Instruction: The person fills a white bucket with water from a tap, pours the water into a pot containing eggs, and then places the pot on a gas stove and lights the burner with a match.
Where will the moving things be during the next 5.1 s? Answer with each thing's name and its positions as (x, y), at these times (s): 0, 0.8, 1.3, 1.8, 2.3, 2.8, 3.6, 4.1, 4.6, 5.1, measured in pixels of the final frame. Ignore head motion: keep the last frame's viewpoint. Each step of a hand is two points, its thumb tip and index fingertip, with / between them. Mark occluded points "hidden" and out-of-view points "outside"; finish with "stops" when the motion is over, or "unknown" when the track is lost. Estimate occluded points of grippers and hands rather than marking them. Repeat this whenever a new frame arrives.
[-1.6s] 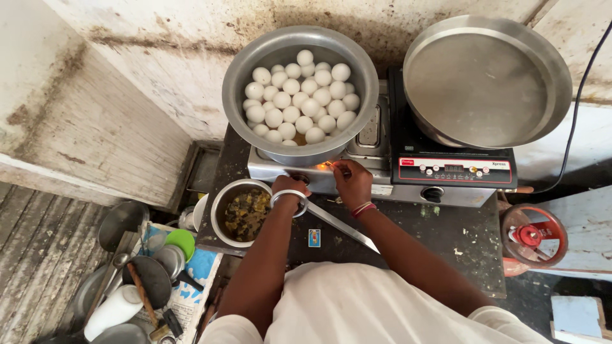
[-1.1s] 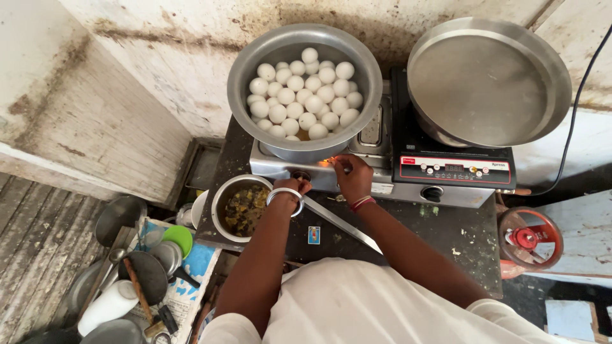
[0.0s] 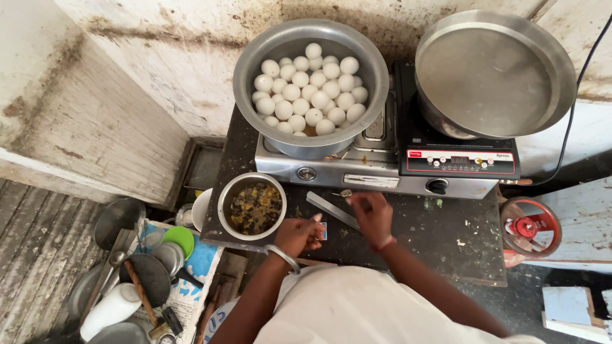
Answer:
left hand: (320, 219)/(323, 233) (353, 238)/(346, 227) (335, 262)/(318, 244) (307, 297)/(299, 284) (337, 257)/(327, 242) outside outside outside outside outside
right hand: (351, 200)/(354, 197) (362, 252)/(352, 250) (370, 223)/(360, 214) (436, 198)/(437, 191) (392, 208)/(390, 202) (290, 333)/(285, 328) outside outside outside outside

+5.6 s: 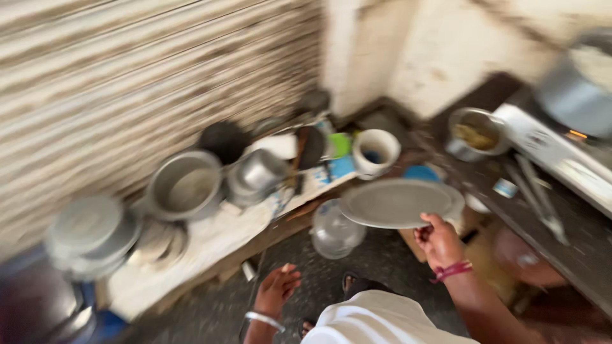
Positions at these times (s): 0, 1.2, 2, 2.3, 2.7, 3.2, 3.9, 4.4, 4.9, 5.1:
round flat metal lid: (401, 203) outside hidden hidden hidden hidden hidden hidden hidden hidden
left hand: (285, 269)/(293, 269) (469, 183)/(474, 190) (355, 274)/(358, 268) outside outside outside outside outside outside outside
right hand: (425, 215)/(424, 220) outside/(610, 120) (383, 226)/(376, 232) (287, 328)/(285, 335) outside outside outside outside outside outside

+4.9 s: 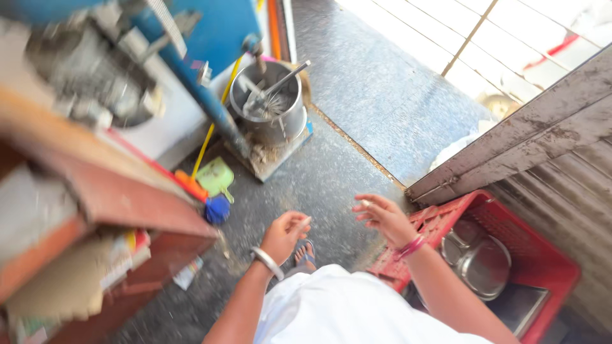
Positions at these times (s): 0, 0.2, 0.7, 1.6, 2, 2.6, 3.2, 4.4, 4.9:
left hand: (305, 221)/(305, 221) (329, 146)/(328, 149) (383, 34)/(381, 41) outside outside outside outside outside outside
right hand: (365, 202)/(356, 197) (384, 142)/(378, 136) (444, 20)/(437, 23) outside outside outside outside outside outside

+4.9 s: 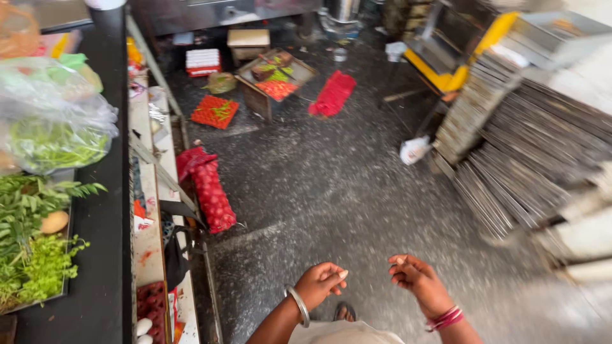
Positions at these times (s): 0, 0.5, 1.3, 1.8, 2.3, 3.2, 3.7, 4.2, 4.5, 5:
left hand: (344, 273)/(344, 275) (320, 143)/(321, 149) (323, 40)/(323, 46) (320, 9)/(320, 15) outside outside outside outside outside outside
right hand: (401, 261)/(389, 261) (369, 122)/(362, 128) (364, 21)/(359, 27) outside/(337, 2) outside outside outside outside outside outside

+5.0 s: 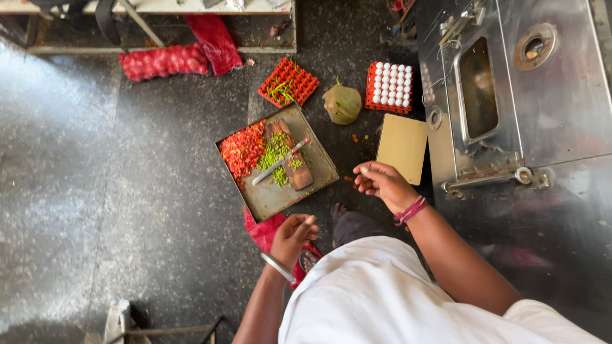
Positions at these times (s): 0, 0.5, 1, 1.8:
left hand: (309, 220)/(312, 220) (321, 217)/(323, 216) (338, 266)/(336, 262) outside
right hand: (364, 170)/(356, 175) (360, 148)/(354, 154) (334, 196)/(332, 204) (233, 310)/(232, 315)

